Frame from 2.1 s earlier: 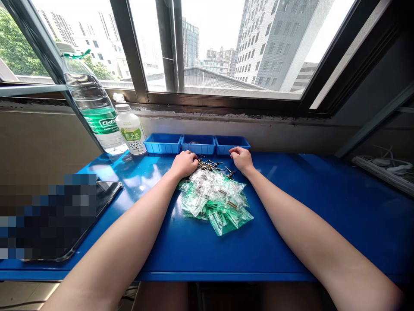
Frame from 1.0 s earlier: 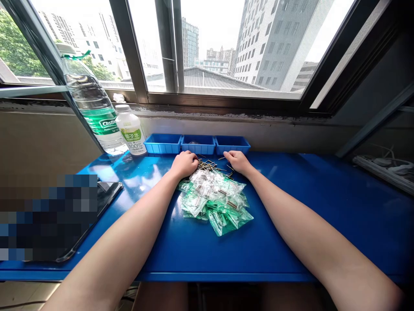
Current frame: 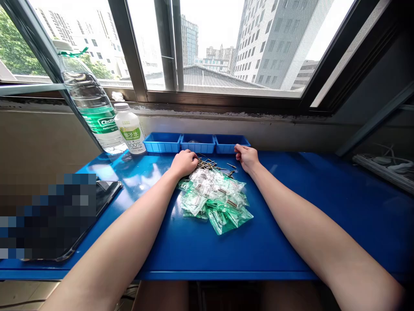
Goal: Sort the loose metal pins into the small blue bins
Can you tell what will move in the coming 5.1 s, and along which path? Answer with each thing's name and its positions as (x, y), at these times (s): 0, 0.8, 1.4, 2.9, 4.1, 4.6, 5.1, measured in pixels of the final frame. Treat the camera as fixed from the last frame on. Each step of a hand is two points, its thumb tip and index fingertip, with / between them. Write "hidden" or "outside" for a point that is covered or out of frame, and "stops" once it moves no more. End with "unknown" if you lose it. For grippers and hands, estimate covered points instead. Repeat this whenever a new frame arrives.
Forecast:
right hand: (236, 145)/(235, 148) (229, 163)/(229, 164) (231, 152)/(228, 151) (227, 156)/(228, 161) (228, 152)/(228, 153) (219, 165)/(221, 161) (223, 160)/(224, 163)

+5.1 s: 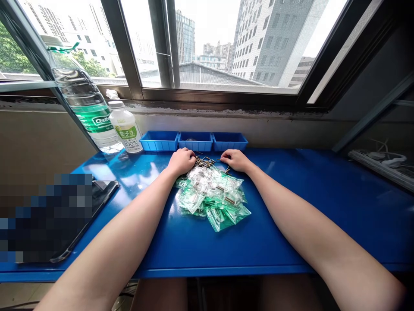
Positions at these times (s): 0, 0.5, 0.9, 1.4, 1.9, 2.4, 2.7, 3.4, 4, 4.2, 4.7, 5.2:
thin metal pin: hidden (221, 153) (244, 138) (240, 139) hidden hidden hidden hidden hidden hidden hidden hidden
thin metal pin: hidden hidden hidden hidden hidden hidden hidden hidden hidden (231, 152) (226, 152) (222, 151)
right hand: (221, 158)/(221, 160) (222, 149)/(229, 158) (242, 140)/(242, 142) (242, 141)/(241, 143) (239, 141)/(237, 143) (220, 154)/(221, 151) (214, 164)/(214, 158) (214, 160)/(224, 165) (221, 148)/(229, 156) (222, 151)/(224, 154) (224, 145)/(224, 155) (223, 152)/(223, 147)

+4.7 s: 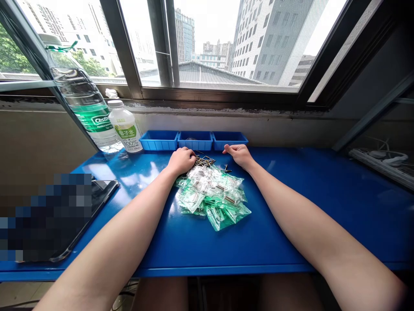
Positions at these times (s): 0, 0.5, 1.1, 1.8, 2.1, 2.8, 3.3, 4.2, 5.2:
thin metal pin: (226, 151) (223, 150) (241, 142) (244, 138) (242, 136) hidden hidden hidden hidden
right hand: (224, 144)/(224, 154) (224, 151)/(223, 147) (243, 138)/(243, 140) (244, 140)/(244, 142) (239, 136)/(238, 143) (236, 140)/(238, 145) (234, 141)/(238, 146) (235, 141)/(235, 144) (214, 164)/(215, 162)

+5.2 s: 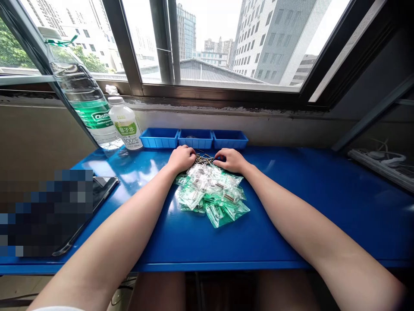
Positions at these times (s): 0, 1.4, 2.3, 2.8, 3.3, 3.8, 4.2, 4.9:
thin metal pin: hidden (216, 160) (235, 134) (235, 136) hidden hidden hidden hidden
right hand: (214, 162)/(215, 160) (218, 159)/(218, 161) (235, 136)/(236, 139) (236, 137)/(236, 140) (232, 139)/(232, 141) (213, 158)/(212, 155) (211, 161)/(211, 162) (211, 160)/(221, 166)

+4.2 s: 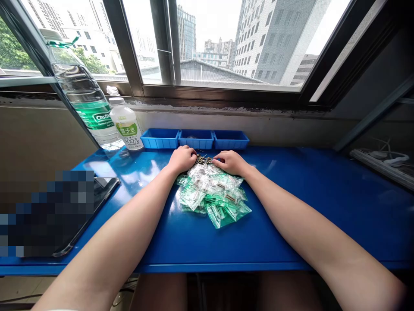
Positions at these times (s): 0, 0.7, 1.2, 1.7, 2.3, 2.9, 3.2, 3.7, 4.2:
thin metal pin: hidden hidden hidden hidden hidden hidden (219, 156) (243, 133) hidden
right hand: (212, 161)/(212, 162) (212, 160)/(222, 166) (226, 139)/(233, 151) (232, 134)/(238, 151) (226, 140)/(230, 149) (218, 155)/(221, 158) (221, 155)/(225, 159) (244, 136)/(246, 138) unknown

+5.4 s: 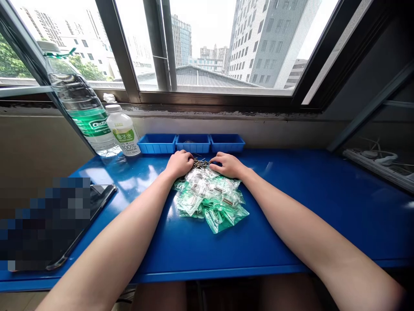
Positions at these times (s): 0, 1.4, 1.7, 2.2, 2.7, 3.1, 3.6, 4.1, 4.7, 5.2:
thin metal pin: hidden (221, 150) (224, 145) (225, 144) (231, 140) (226, 143) (227, 142) hidden hidden hidden
right hand: (210, 166)/(209, 163) (218, 147)/(221, 153) (222, 152)/(221, 147) (221, 150)/(222, 148) (227, 144)/(227, 148) (231, 142)/(229, 148) (229, 140)/(228, 143) (223, 146)/(224, 142) (220, 161)/(216, 160) (217, 164)/(215, 166)

